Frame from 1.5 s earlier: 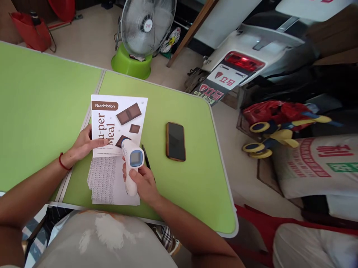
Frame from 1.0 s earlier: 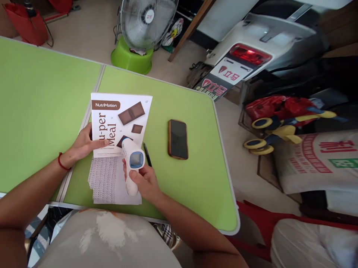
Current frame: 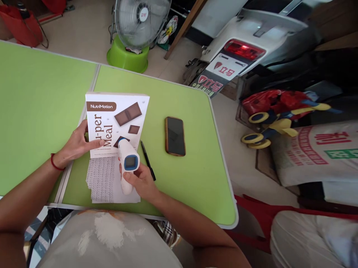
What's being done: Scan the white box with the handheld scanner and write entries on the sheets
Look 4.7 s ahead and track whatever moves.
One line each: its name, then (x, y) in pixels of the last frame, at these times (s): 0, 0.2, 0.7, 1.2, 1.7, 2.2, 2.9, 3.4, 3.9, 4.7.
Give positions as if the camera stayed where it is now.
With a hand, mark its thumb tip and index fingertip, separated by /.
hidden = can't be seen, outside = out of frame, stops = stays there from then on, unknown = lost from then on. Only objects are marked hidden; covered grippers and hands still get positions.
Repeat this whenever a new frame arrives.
white NutriMotion box: (116, 124) (115, 122) (91, 89) (98, 95) (100, 93) stops
white and blue handheld scanner: (128, 164) (127, 164) (135, 146) (152, 130) stops
black pen: (148, 160) (148, 160) (148, 160) (148, 160) (148, 160) (148, 150) (161, 167) (154, 152) (150, 148) (148, 149)
stack of paper sheets: (111, 177) (111, 177) (111, 177) (111, 177) (111, 177) (111, 177) (111, 177) (120, 172) (123, 172) (124, 173)
left hand: (106, 143)/(100, 125) (103, 142)/(98, 122) (94, 125)/(82, 109) (93, 124)/(76, 102) (90, 125)/(76, 117) (111, 171)/(117, 148) (115, 164)/(118, 145) (118, 172)/(115, 157) (123, 171)/(123, 156) (123, 170)/(125, 155)
right hand: (123, 174)/(122, 168) (121, 177)/(122, 170) (132, 158)/(137, 142) (150, 141)/(156, 131) (147, 150)/(149, 147) (152, 147)/(149, 138) (147, 155)/(141, 149) (134, 146)/(135, 145) (133, 146)/(134, 146) (132, 146)/(133, 149)

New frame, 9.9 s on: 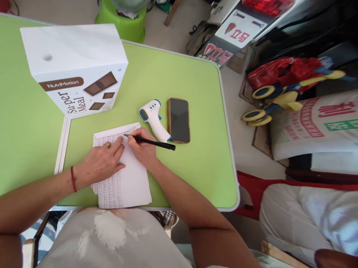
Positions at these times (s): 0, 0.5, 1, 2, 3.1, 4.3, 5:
black pen: (149, 141) (150, 141) (150, 141) (161, 147) (157, 145) (148, 142) (162, 140)
left hand: (120, 163)/(120, 148) (121, 163)/(121, 148) (121, 162)/(120, 148) (117, 159)/(116, 145) (111, 144)/(110, 143) (117, 152)/(114, 149) (116, 152)/(115, 147)
right hand: (131, 137)/(131, 140) (131, 137)/(132, 140) (132, 137)/(132, 140) (142, 133)/(141, 131) (142, 133)/(141, 129) (130, 136)/(131, 138) (144, 135)/(144, 137)

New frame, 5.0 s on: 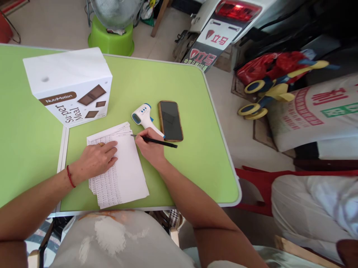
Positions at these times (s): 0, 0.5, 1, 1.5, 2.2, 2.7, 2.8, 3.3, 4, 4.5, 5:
white NutriMotion box: (71, 86) (71, 86) (71, 86) (73, 88) (73, 88) (73, 87) (82, 93) (110, 119) stops
white and blue handheld scanner: (145, 119) (145, 119) (145, 119) (145, 119) (145, 119) (145, 119) (150, 114) (139, 160) (126, 163) stops
black pen: (154, 141) (155, 144) (141, 150) (146, 155) stops
left hand: (115, 156)/(114, 152) (115, 156)/(114, 152) (106, 144)/(106, 143) (78, 115)/(44, 91) (84, 119)/(62, 98) (81, 118)/(64, 101) (84, 120)/(73, 104) (100, 136)/(92, 121) (101, 134)/(93, 123) stops
right hand: (139, 138)/(139, 140) (139, 137)/(139, 138) (139, 139)/(130, 135) (148, 144)/(142, 144) (150, 139)/(143, 133) (145, 126)/(152, 116) (149, 124)/(156, 112) (133, 176)/(128, 159) (121, 171)/(119, 168) stops

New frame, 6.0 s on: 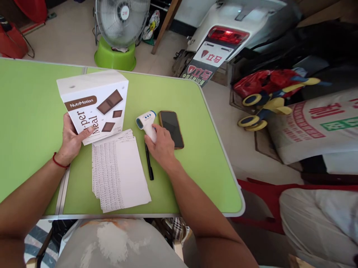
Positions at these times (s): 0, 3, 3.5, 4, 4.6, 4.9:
white NutriMotion box: (96, 106) (105, 103) stops
black pen: (149, 162) (143, 150) stops
left hand: (94, 128)/(80, 112) (103, 132)/(86, 112) unknown
right hand: (146, 136)/(151, 126) (126, 147)/(125, 146) stops

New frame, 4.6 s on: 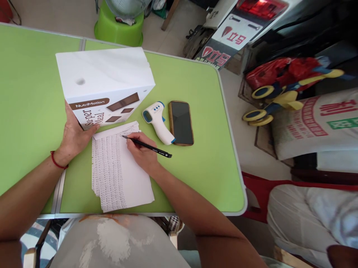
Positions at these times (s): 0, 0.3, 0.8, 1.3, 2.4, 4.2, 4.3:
black pen: (147, 146) (148, 146) (152, 145) (149, 144) (172, 155) (153, 151) (153, 151)
left hand: (102, 124)/(79, 95) (102, 124)/(79, 95) (103, 126)/(81, 96) (107, 130)/(82, 98) (103, 132)/(83, 101) (101, 123)/(83, 100) (99, 122)/(80, 97)
right hand: (129, 141)/(127, 141) (129, 141)/(128, 140) (132, 139)/(131, 138) (130, 139)/(130, 138) (157, 138)/(147, 136) (158, 138)/(149, 130) (157, 134)/(156, 122)

